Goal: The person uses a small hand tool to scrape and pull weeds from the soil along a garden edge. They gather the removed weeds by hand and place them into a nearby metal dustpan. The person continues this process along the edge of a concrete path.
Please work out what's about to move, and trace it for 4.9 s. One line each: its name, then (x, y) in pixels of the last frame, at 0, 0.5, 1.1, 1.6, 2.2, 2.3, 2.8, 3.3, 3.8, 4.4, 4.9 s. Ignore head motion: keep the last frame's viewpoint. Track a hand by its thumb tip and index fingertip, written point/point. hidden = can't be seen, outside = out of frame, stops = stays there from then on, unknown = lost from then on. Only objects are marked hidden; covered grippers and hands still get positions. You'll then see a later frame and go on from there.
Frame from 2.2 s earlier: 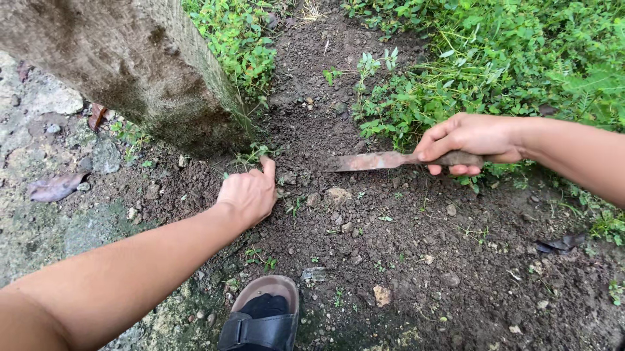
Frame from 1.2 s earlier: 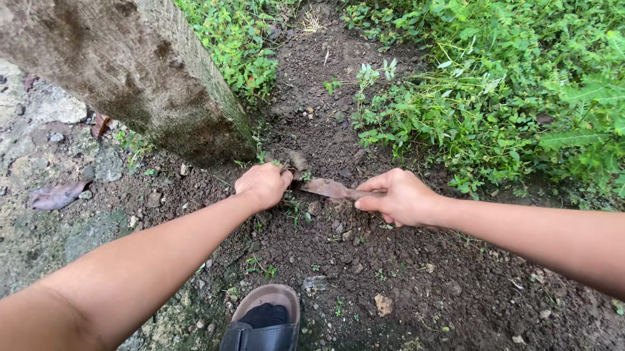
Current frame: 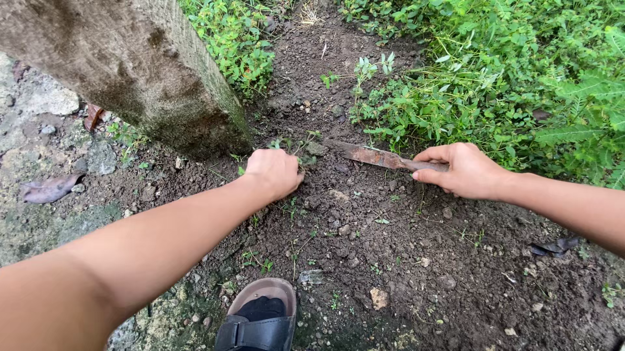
rusty weeding knife with wooden handle: (402, 163) (402, 163) (360, 184) (360, 183) (391, 176) (402, 173) (415, 183) (389, 196) (538, 131) (541, 158) (612, 165)
bunch of green weeds with soil: (293, 156) (258, 149) (253, 166) (250, 161) (290, 184) (300, 198) (274, 167) (276, 172) (394, 193) (431, 193) (413, 187)
left hand: (303, 177)/(285, 177) (253, 172)/(262, 156) (251, 194)/(247, 190) (236, 180)/(235, 166) (300, 202)/(278, 194) (316, 239)/(293, 199) (272, 174)/(271, 164) (271, 181)/(267, 171) (385, 201)/(397, 191) (422, 202)/(405, 196) (429, 213)/(407, 196)
right hand: (412, 176)/(414, 167) (411, 177)/(412, 170) (376, 192)/(372, 196) (371, 189)/(369, 198) (407, 179)/(400, 184) (421, 174)/(414, 179) (437, 186)/(430, 193) (415, 208)/(407, 193) (551, 137)/(546, 140) (565, 157)/(559, 153) outside

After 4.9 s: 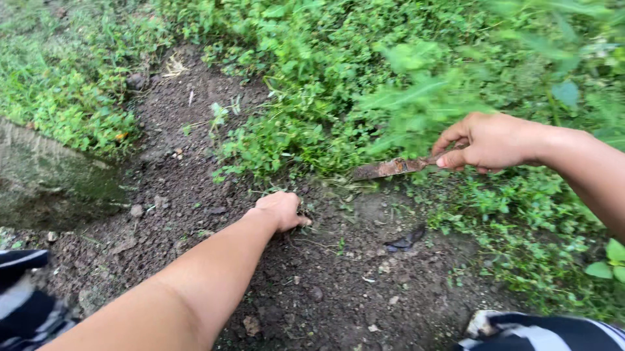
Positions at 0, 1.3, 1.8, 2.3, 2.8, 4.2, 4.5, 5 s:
rusty weeding knife with wooden handle: (422, 163) (406, 216) (413, 237) (379, 239) (352, 223) (383, 203) (439, 184) (430, 194)
bunch of green weeds with soil: (295, 203) (325, 201) (336, 164) (331, 152) (330, 147) (278, 115) (250, 59) (321, 180)
left hand: (310, 225)/(294, 211) (308, 209)/(326, 201) (319, 185)/(318, 178) (313, 173)/(313, 169) (320, 171)/(322, 169) (290, 86)/(289, 94) (226, 5)/(236, 15) (328, 190)/(343, 187)
right hand: (434, 169)/(434, 159) (422, 229)/(424, 227) (429, 239)/(426, 247) (384, 246)/(382, 248) (355, 231)/(356, 239) (395, 223)/(406, 207) (444, 201)/(459, 195) (432, 205)/(440, 208)

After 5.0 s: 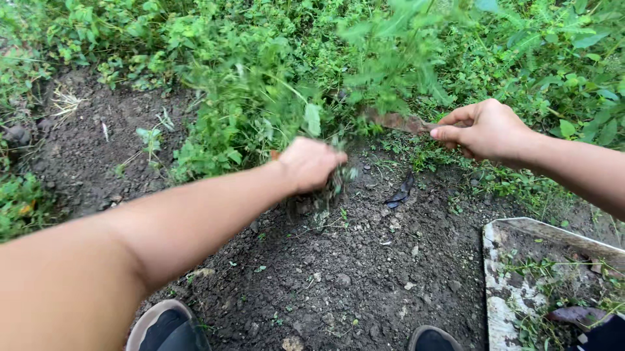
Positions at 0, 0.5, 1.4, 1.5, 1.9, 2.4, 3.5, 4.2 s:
rusty weeding knife with wooden handle: (425, 127) (425, 134) (413, 142) (409, 147) (398, 158) (385, 190) (356, 168) (371, 191)
bunch of green weeds with soil: (311, 161) (294, 134) (228, 95) (192, 75) (232, 89) (253, 136) (252, 143) (256, 144)
left hand: (323, 167)/(335, 158) (317, 156)/(312, 156) (238, 73)/(223, 57) (178, 29)/(164, 24) (232, 55)/(233, 35) (269, 202)/(271, 158) (268, 177)/(268, 162) (269, 166)/(282, 168)
right hand: (433, 135)/(437, 136) (435, 141)/(438, 143) (426, 147)/(427, 149) (423, 151)/(424, 152) (408, 163)/(409, 165) (398, 200)/(395, 183) (368, 180)/(367, 163) (378, 200)/(376, 197)

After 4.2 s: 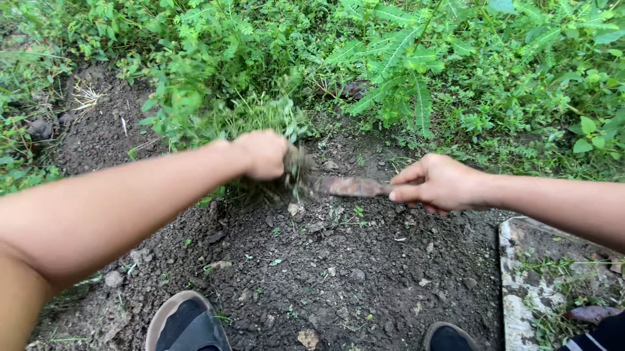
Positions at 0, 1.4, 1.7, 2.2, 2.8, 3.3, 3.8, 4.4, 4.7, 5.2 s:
rusty weeding knife with wooden handle: (383, 189) (345, 194) (344, 190) (368, 184) (358, 141) (363, 162) (341, 176) (331, 156) (337, 154) (346, 144)
bunch of green weeds with soil: (269, 141) (246, 144) (245, 150) (237, 121) (205, 106) (257, 123) (257, 116) (254, 113) (234, 122) (193, 127)
left hand: (281, 164)/(293, 166) (275, 174)/(255, 168) (273, 160)/(262, 156) (234, 124)/(266, 127) (201, 89)/(184, 81) (272, 147)/(296, 129) (280, 144)/(276, 138) (272, 150)/(273, 134) (251, 147)/(252, 141) (206, 108)/(184, 106)
right hand: (390, 198)/(387, 195) (349, 201)/(353, 207) (363, 201)/(363, 188) (383, 194)/(385, 189) (369, 144)/(376, 151) (374, 165)/(385, 180) (348, 177)/(348, 187) (336, 162)/(338, 170) (337, 162)/(343, 154) (360, 158)/(362, 147)

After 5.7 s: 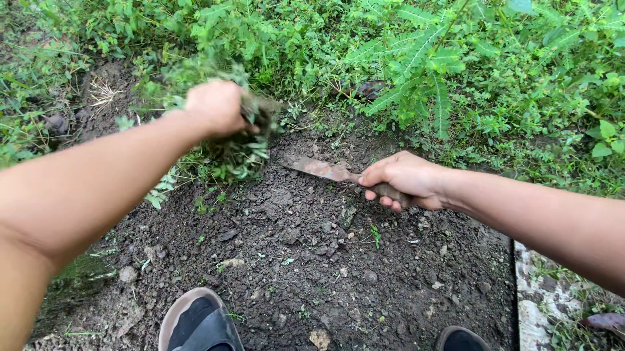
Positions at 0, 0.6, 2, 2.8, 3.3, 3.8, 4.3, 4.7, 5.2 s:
rusty weeding knife with wooden handle: (350, 177) (331, 178) (329, 157) (319, 195) (300, 199) (303, 186) (351, 174) (376, 167) (362, 174)
bunch of green weeds with soil: (225, 127) (215, 135) (149, 120) (199, 148) (194, 170) (198, 172) (198, 168) (235, 108) (159, 66)
left hand: (250, 130)/(245, 116) (258, 151)/(246, 142) (171, 108)/(144, 107) (240, 209)/(223, 171) (217, 173)/(209, 170) (228, 173)/(211, 157) (233, 172)/(220, 147) (266, 103)/(254, 68) (156, 68)/(153, 42)
right hand: (364, 180)/(363, 186) (334, 179)/(336, 187) (343, 171)/(340, 155) (324, 197)/(329, 208) (305, 205)/(302, 211) (312, 197)/(313, 188) (381, 188)/(378, 169) (397, 184)/(397, 167) (375, 182)/(377, 188)

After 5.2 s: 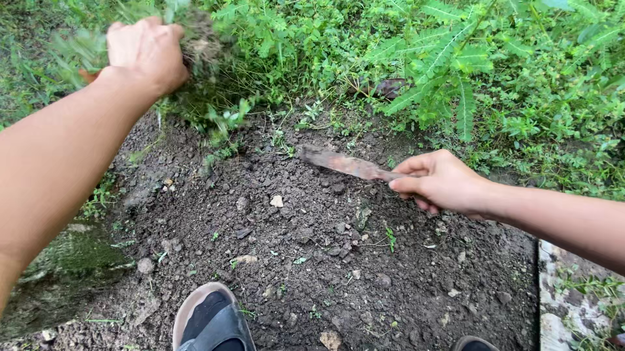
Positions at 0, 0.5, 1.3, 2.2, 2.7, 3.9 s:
rusty weeding knife with wooden handle: (379, 175) (315, 172) (297, 177) (343, 141) (345, 166) (297, 153)
bunch of green weeds with soil: (181, 63) (215, 145) (212, 155) (166, 76) (206, 160) (195, 142)
left hand: (177, 65)/(176, 40) (257, 148)/(223, 125) (234, 140)/(225, 135) (188, 67)/(176, 47) (246, 140)/(210, 132) (216, 117)/(218, 110)
right hand: (392, 183)/(394, 190) (324, 177)/(325, 183) (296, 185)/(298, 191) (362, 163)/(362, 149) (356, 177)/(360, 182) (308, 162)/(308, 151)

